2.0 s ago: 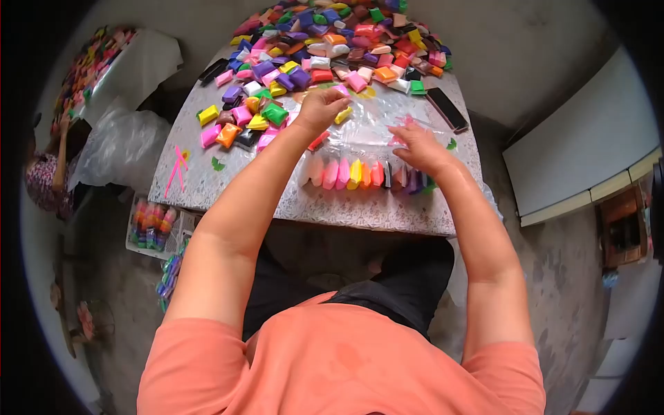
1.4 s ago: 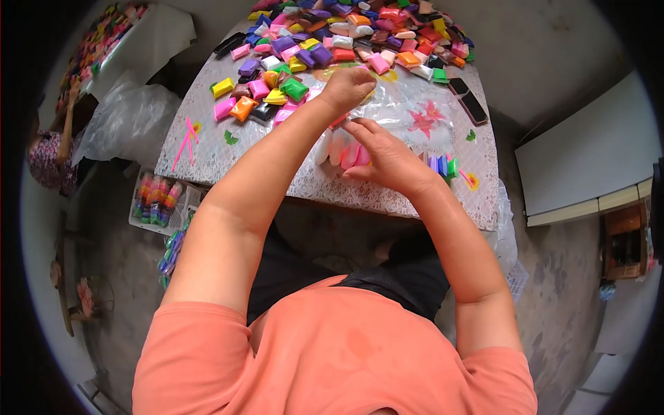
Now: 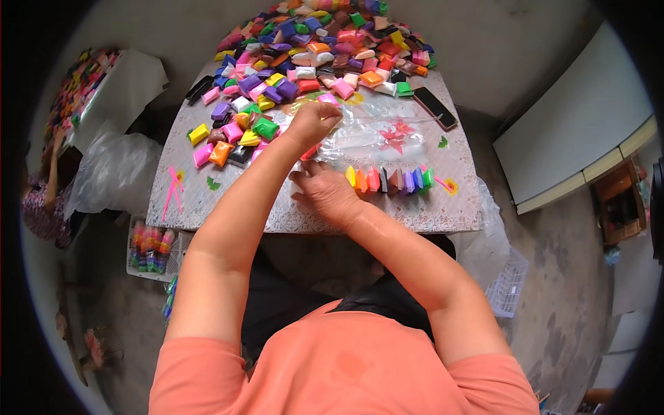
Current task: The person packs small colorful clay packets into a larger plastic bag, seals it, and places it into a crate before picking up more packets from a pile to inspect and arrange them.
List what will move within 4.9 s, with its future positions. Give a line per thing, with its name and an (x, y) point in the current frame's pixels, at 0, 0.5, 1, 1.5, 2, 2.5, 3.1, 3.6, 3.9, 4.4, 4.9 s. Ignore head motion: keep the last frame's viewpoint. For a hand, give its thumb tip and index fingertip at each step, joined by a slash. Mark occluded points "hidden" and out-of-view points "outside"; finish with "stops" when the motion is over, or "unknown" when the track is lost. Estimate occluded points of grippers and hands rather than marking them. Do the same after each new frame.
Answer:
clear plastic bag: (347, 133) (346, 138) (349, 130) (349, 138) (353, 146) (353, 146) (354, 148) (359, 149) (360, 148) (349, 145) (334, 141)
bunch of white and pink clay packets: hidden (384, 155) (383, 136) (392, 145) (393, 148) (392, 147) (378, 141) (364, 127) (359, 131) (362, 153) (344, 150)
left hand: (340, 121)/(340, 116) (341, 114)/(342, 111) (345, 111)/(346, 109) (343, 110)/(329, 102) (336, 140)/(319, 104) (360, 165)/(370, 156) (347, 161)/(352, 159) (345, 165)/(354, 160) (347, 161)/(356, 158) (343, 163)/(350, 153) (328, 162)/(323, 134)
right hand: (300, 197)/(294, 177) (366, 148)/(367, 134) (364, 126)/(364, 110) (373, 135)/(372, 128) (374, 137)/(374, 131) (375, 135)/(376, 128) (362, 125)/(358, 121) (348, 114)/(344, 106) (349, 128)/(345, 113) (355, 146)/(350, 132) (341, 152)/(334, 135)

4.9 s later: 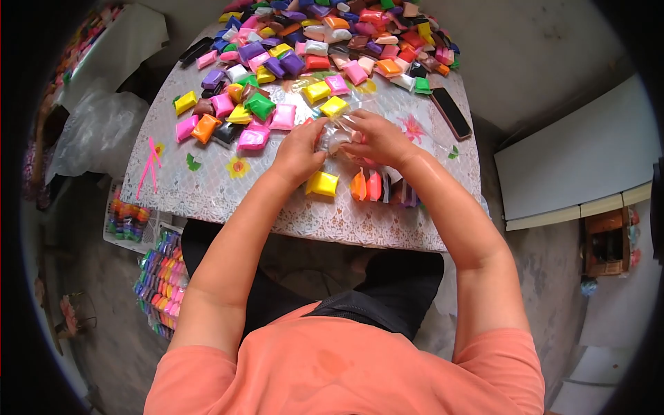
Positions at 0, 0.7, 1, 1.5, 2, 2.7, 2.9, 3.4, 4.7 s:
right hand: (344, 149)/(339, 127) (373, 163)/(370, 123) (369, 159)/(358, 125) (365, 154)/(356, 122) (370, 148)/(356, 123) (354, 141)/(358, 138) (352, 140)/(353, 133) (352, 140)/(353, 125) (365, 153)/(357, 134)

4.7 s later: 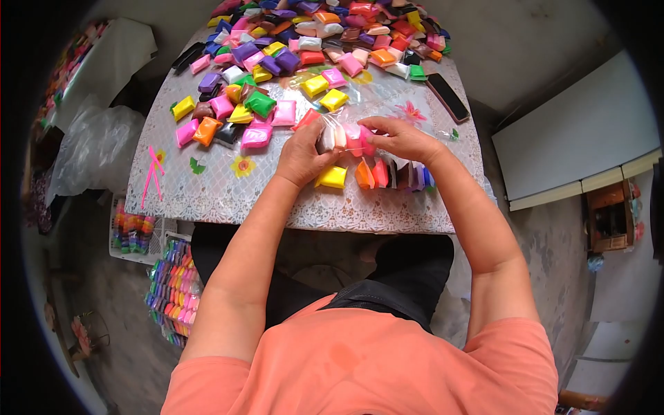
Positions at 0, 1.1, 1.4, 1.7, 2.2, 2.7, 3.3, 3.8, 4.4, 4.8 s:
clear plastic bag: (348, 135) (348, 135) (349, 136) (356, 145) (362, 149) (364, 149) (362, 148) (359, 149) stops
bunch of white and pink clay packets: (348, 139) (345, 140) (348, 138) (357, 149) (361, 150) (361, 150) (360, 150) (356, 151) stops
yellow clay packet: (332, 177) (332, 177) (332, 177) (332, 177) (332, 177) (336, 172) hidden hidden (361, 181) (357, 175)
left hand: (341, 152)/(326, 125) (327, 157)/(316, 122) (337, 178)/(352, 151) (362, 169)/(374, 130) (354, 160)/(373, 140) (354, 158)/(375, 143) (351, 157)/(370, 142) (349, 163)/(370, 141) (347, 174)/(372, 141) (346, 174)/(372, 141)
right hand: (369, 141)/(359, 124) (369, 145)/(371, 132) (369, 149)/(374, 140) (375, 147)/(370, 140) (397, 160)/(392, 151) (322, 204)/(316, 195) (339, 200)/(336, 185) (359, 196)/(358, 177) (377, 208)/(399, 171) (357, 199)/(374, 160)

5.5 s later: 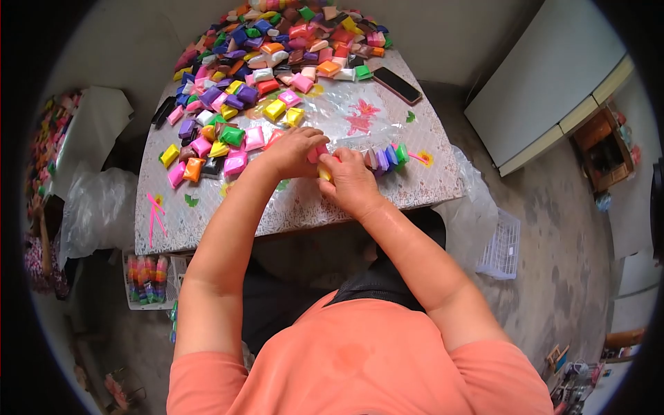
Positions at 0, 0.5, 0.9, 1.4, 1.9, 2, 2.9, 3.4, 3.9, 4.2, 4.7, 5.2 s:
clear plastic bag: (316, 150) (316, 151) (317, 154) (318, 154) (318, 154) (318, 153) (317, 149) (318, 150) (318, 148) (318, 150) (313, 145) (304, 142)
bunch of white and pink clay packets: (315, 154) (315, 154) (316, 157) (316, 157) (317, 156) (317, 155) (319, 152) (317, 152) (317, 150) (318, 153) (302, 147) (286, 142)
yellow clay packet: (325, 171) (323, 175) (330, 168) (338, 127) (343, 127) (340, 130) (330, 143) (329, 143) (329, 143) (329, 148) (329, 143) hidden
bunch of orange, red and black clay packets: (338, 163) (342, 162) (344, 161) (343, 144) (347, 143) (346, 145) (340, 148) (341, 145) (342, 144) (345, 146) (342, 143) (341, 139)
left hand: (314, 172)/(328, 140) (312, 173)/(326, 141) (313, 165)/(325, 143) (315, 166)/(325, 145) (316, 165)/(325, 142) (317, 164)/(325, 139) (321, 166)/(333, 131) (320, 165)/(326, 131) (326, 165)/(330, 135) (327, 166)/(333, 137) (338, 151)/(327, 133) (335, 145)/(329, 131)
right hand: (323, 184)/(322, 162) (322, 185)/(325, 166) (331, 168)/(338, 155) (340, 125)/(344, 116) (351, 126)/(348, 119) (350, 129)/(346, 121) (336, 154)/(323, 127) (347, 158)/(332, 136) (342, 151)/(336, 140) (351, 153)/(339, 137) (350, 152)/(335, 133) (348, 151)/(333, 133)

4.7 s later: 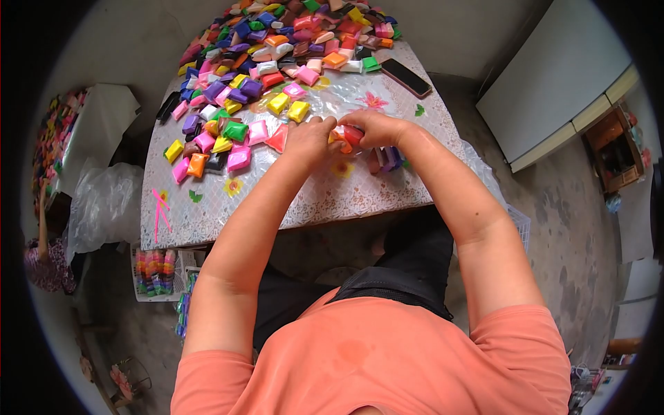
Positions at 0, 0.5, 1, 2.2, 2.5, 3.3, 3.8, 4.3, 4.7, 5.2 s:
bunch of white and pink clay packets: (305, 142) (289, 137) stops
bunch of brown, purple, blue and green clay packets: (386, 159) (386, 159) (386, 159) (386, 159) (386, 159) (381, 157) (384, 162) (373, 161) (364, 161) (383, 162)
left hand: (342, 146)/(332, 128) (340, 140)/(333, 125) (348, 144)/(341, 123) (345, 151)/(354, 126) (345, 151)/(354, 132) stops
right hand: (356, 147)/(340, 128) (354, 146)/(338, 128) (358, 135)/(343, 121) (361, 144)/(347, 108) (375, 129)/(355, 109) (374, 164)/(382, 139) (375, 173)/(381, 154) (374, 175)/(372, 155) (352, 169)/(363, 154) (377, 169)/(381, 159)

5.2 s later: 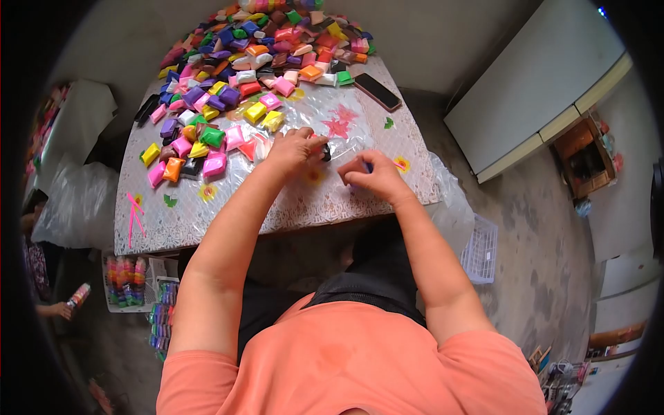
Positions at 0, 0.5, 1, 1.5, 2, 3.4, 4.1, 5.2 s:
clear plastic bag: (290, 149) (288, 149) (289, 150) (296, 146) (304, 145) (312, 142) (315, 144) (299, 186)
bunch of white and pink clay packets: (264, 146) (263, 146) (263, 147) (264, 146) (274, 150) (272, 148) (281, 146) (265, 193)
bunch of orange, red and black clay packets: (322, 151) (321, 151) (322, 154) (322, 148) hidden hidden hidden (303, 186)
bunch of brown, purple, blue and green clay packets: (355, 169) (337, 123) (334, 142) (342, 137) (347, 134) (353, 134) (355, 138) (335, 178)
left hand: (318, 157)/(326, 142) (318, 158)/(325, 142) (318, 158)/(323, 141) (322, 157)/(322, 138) (343, 151)/(335, 133) (340, 143)/(346, 123) (332, 161)/(342, 138) (246, 179)/(250, 171)
right hand: (348, 177)/(352, 167) (330, 121)/(337, 115) (335, 146)/(337, 136) (355, 140)/(337, 121) (357, 140)/(343, 126) (361, 126)/(363, 129) (362, 131)/(361, 132) (356, 186)/(356, 183)

